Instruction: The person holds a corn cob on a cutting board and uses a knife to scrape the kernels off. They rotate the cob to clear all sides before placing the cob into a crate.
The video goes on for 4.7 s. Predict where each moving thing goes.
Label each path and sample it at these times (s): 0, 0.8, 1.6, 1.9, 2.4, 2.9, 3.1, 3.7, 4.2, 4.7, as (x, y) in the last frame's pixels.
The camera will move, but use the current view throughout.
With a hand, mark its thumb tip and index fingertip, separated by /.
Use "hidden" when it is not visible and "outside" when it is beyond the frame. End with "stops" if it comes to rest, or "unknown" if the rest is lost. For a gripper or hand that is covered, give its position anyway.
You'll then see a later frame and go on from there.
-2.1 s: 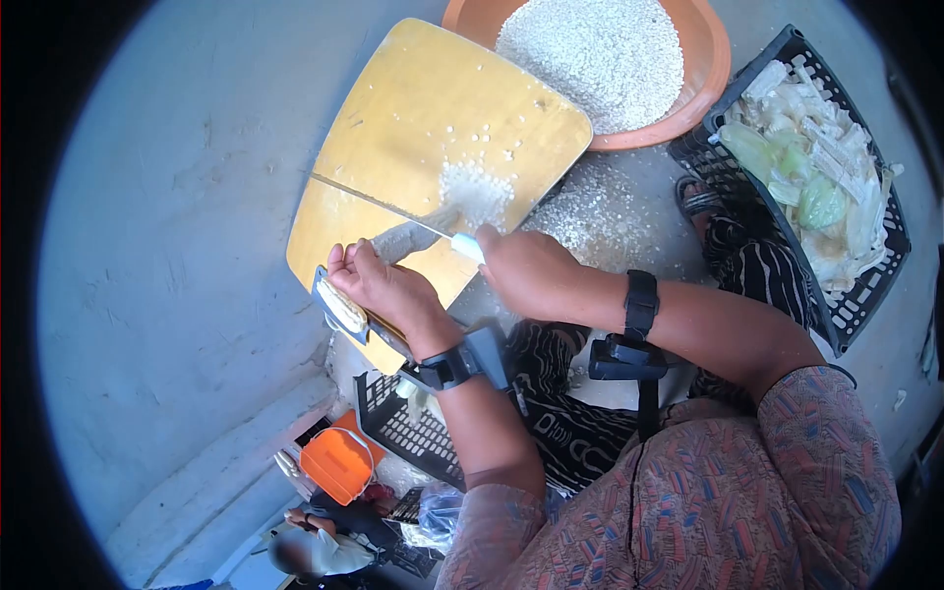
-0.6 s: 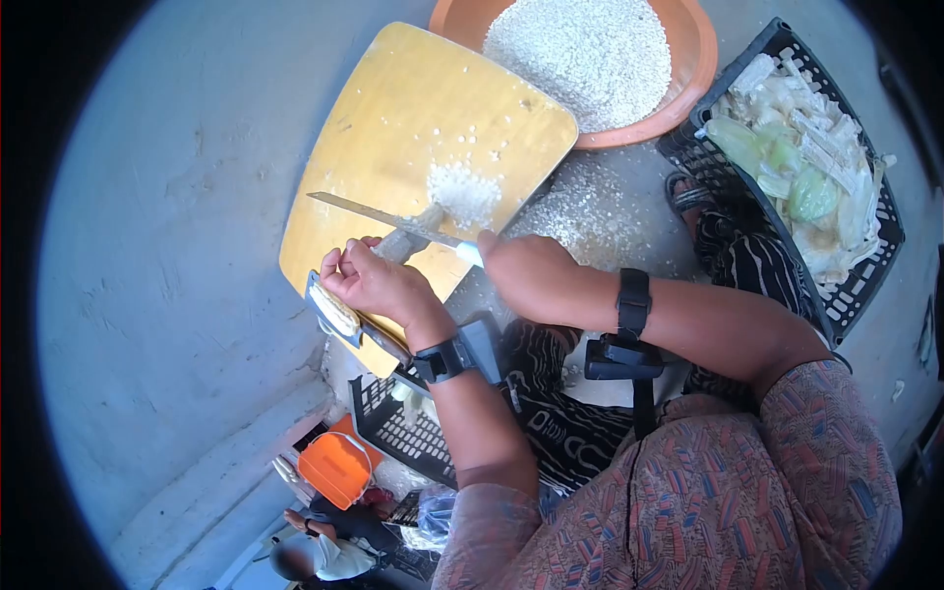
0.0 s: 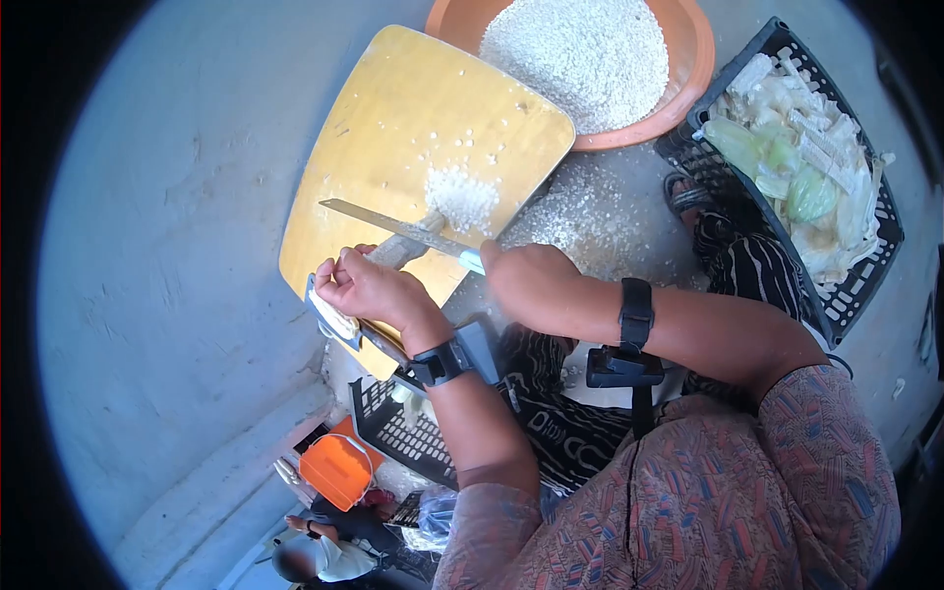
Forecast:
long knife with light blue handle: (413, 233) (422, 224) (400, 216) (392, 258) (389, 231) (390, 233) (381, 232) (392, 230) (397, 240) (377, 230)
long white corn cob: (403, 246) (400, 249) (396, 251) (396, 250) (404, 244) (403, 249) (402, 248) (399, 246) (385, 253) (381, 259)
right hand: (507, 281)/(501, 263) (507, 278)/(504, 261) (482, 268)/(484, 251) (503, 303)/(509, 282) (488, 277)/(483, 256) (494, 276)/(485, 255) (484, 265)/(475, 250) (491, 267)/(484, 252) (503, 288)/(501, 266) (477, 261)/(468, 249)

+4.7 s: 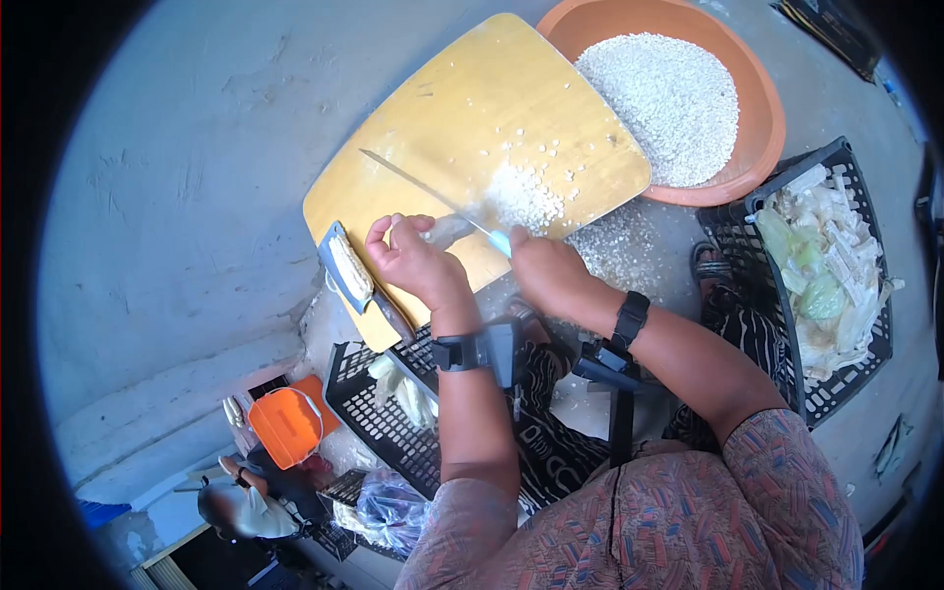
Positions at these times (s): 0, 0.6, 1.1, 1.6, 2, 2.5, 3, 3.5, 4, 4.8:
long knife with light blue handle: (444, 201) (462, 202) (465, 193) (506, 209) (589, 111) (584, 104) (512, 257) (599, 123) (516, 201) (497, 177)
long white corn cob: (445, 230) (453, 230) (404, 247) (391, 265) (408, 254) (407, 248) (388, 263) (473, 210) (493, 197) (507, 197)
left hand: (400, 218)/(388, 219) (401, 216)/(391, 220) (345, 261)/(343, 264) (331, 278)/(330, 281) (347, 262)/(344, 265) (346, 257)/(343, 260) (322, 282)/(326, 285) (416, 210)/(404, 207) (448, 179)/(436, 179) (461, 173)/(457, 175)
right hand: (532, 264)/(527, 250) (532, 275)/(537, 258) (524, 263)/(536, 249) (571, 266)/(582, 247) (636, 185)/(647, 173) (621, 179)/(636, 172) (578, 306)/(586, 292) (638, 215)/(651, 205) (597, 286)/(609, 272) (581, 260)/(580, 244)

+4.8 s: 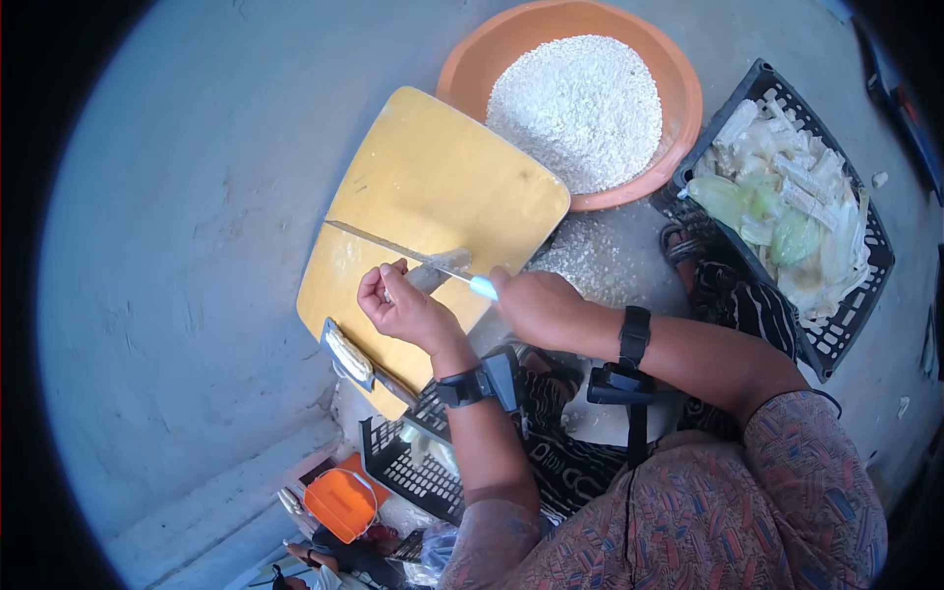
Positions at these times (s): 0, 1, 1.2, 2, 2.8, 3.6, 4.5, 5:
long knife with light blue handle: (420, 258) (423, 248) (434, 254) (431, 244) (440, 234) (422, 254) (432, 253) (443, 235)
right hand: (515, 303)/(512, 289) (507, 297)/(509, 281) (530, 302)/(529, 287) (514, 289)/(516, 278) (507, 280)/(516, 273) (509, 307)/(513, 291) (513, 306)/(522, 294) (513, 284)/(519, 274)

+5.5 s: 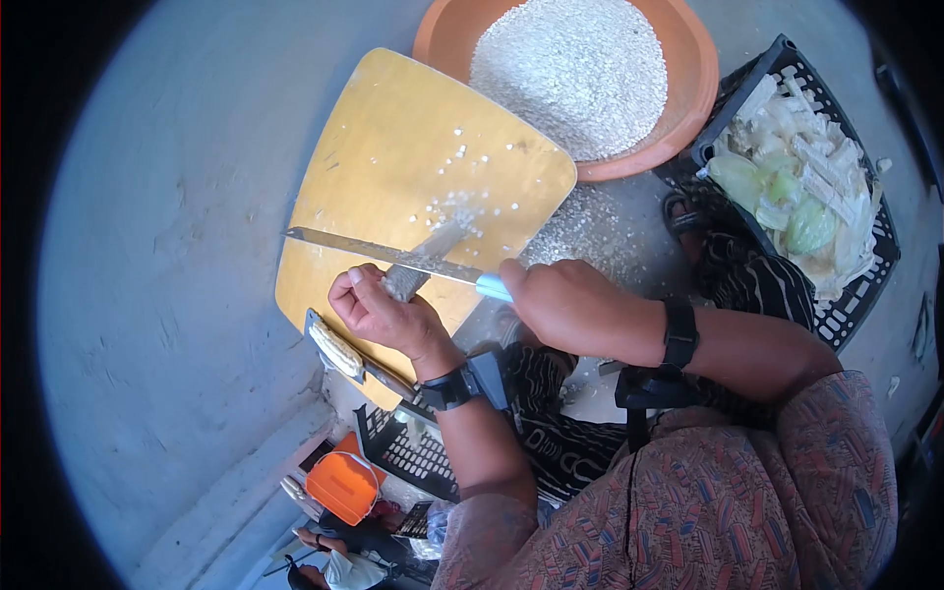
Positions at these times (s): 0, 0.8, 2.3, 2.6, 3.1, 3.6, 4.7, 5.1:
long knife with light blue handle: (406, 260) (396, 234) (503, 193) (511, 146) (499, 148) (497, 148) (404, 219) (451, 242)
long white corn cob: (420, 261) (428, 262) (449, 293) (447, 274) (439, 294) (442, 286) (435, 291) (479, 284)
left hand: (354, 274)/(358, 277) (378, 260)/(381, 269) (346, 309)/(365, 307) (359, 308)/(367, 288) (368, 352)/(360, 324) (366, 335)/(361, 311) (439, 286)/(431, 264) (478, 302)/(480, 271)
right hand: (529, 305)/(530, 286) (497, 284)/(500, 264) (524, 254)/(531, 248) (518, 221)/(526, 206) (517, 225)/(524, 202) (517, 220)/(525, 200) (507, 296)/(499, 261) (558, 282)/(546, 250)

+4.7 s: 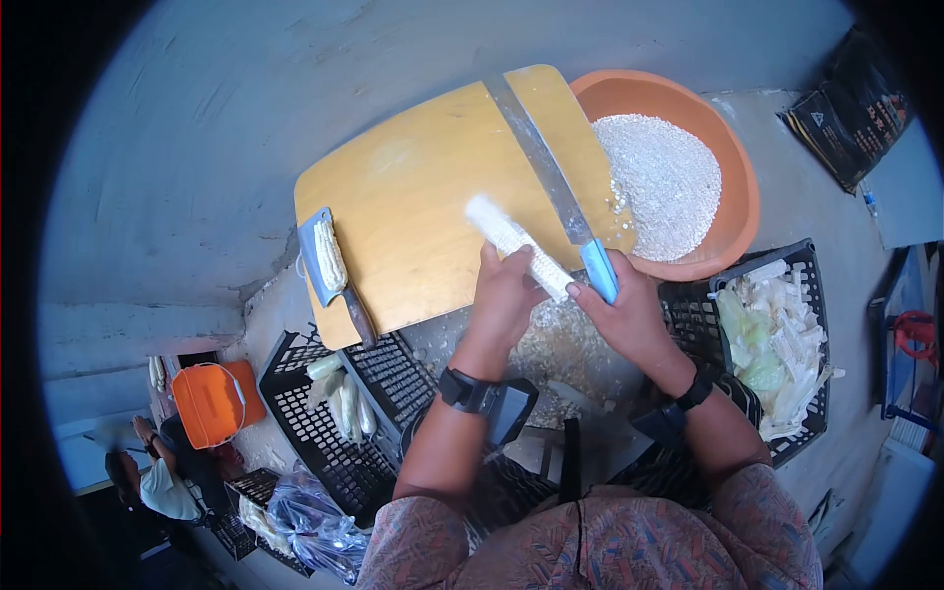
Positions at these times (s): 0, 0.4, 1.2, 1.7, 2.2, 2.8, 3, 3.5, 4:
long knife with light blue handle: (553, 180) (548, 225) (553, 212) (560, 216) (562, 216) (553, 210) (555, 209) stops
long white corn cob: (521, 248) (520, 272) stops
left hand: (526, 246)/(519, 231) (532, 283)/(540, 264) (546, 297)/(534, 264) (550, 308)/(530, 271) (559, 308)/(539, 265) (553, 305)/(537, 262) (558, 305)/(533, 265) (556, 296)/(544, 261) (554, 292)/(538, 260)
right hand: (584, 281)/(593, 254) (603, 302)/(606, 276) (587, 292)/(596, 287) (592, 301)/(600, 294) (591, 301)/(601, 289) (592, 294)/(596, 286) (591, 294)/(595, 284) (592, 306)/(601, 292) (586, 296)/(594, 287)

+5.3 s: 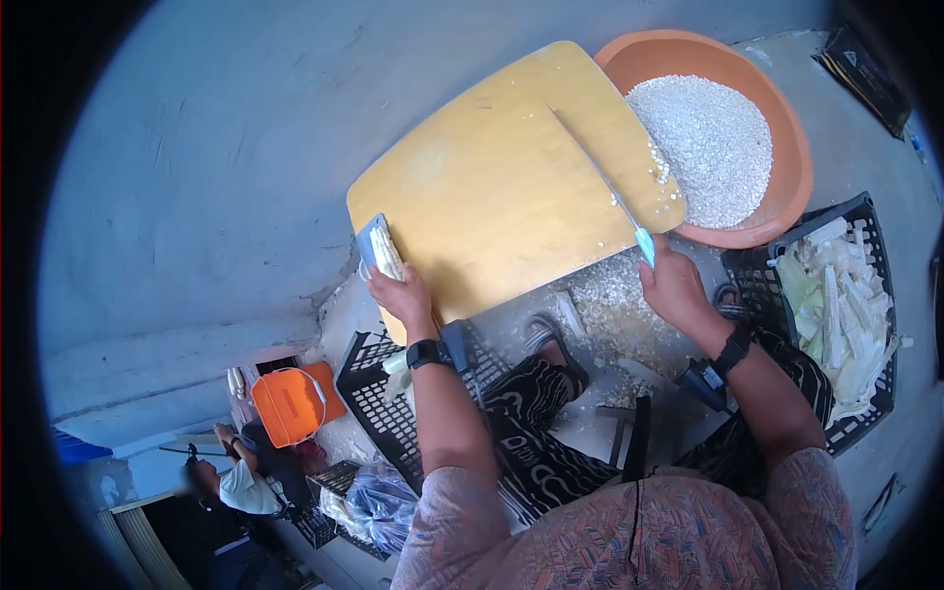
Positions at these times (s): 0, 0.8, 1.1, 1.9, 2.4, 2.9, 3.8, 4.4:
long knife with light blue handle: (609, 187) (593, 181) (604, 210) (591, 217) (587, 209) (570, 184) (582, 199) (591, 213)
short white corn cob: (385, 254) (518, 202) (563, 206) (580, 208) (585, 207) (590, 206) (580, 205) (582, 206)
left hand: (402, 270)/(370, 270) (495, 209)/(496, 205) (560, 217)/(532, 206) (543, 192)/(536, 207) (547, 192)/(541, 207) (555, 191)/(550, 204) (543, 183)/(537, 198) (547, 183)/(539, 197)
right hand: (646, 268)/(654, 246) (644, 269)/(649, 241) (654, 290)/(660, 259) (642, 303)/(653, 292) (639, 300)/(645, 285) (623, 270)/(621, 251) (633, 289)/(634, 274) (650, 300)/(649, 287)

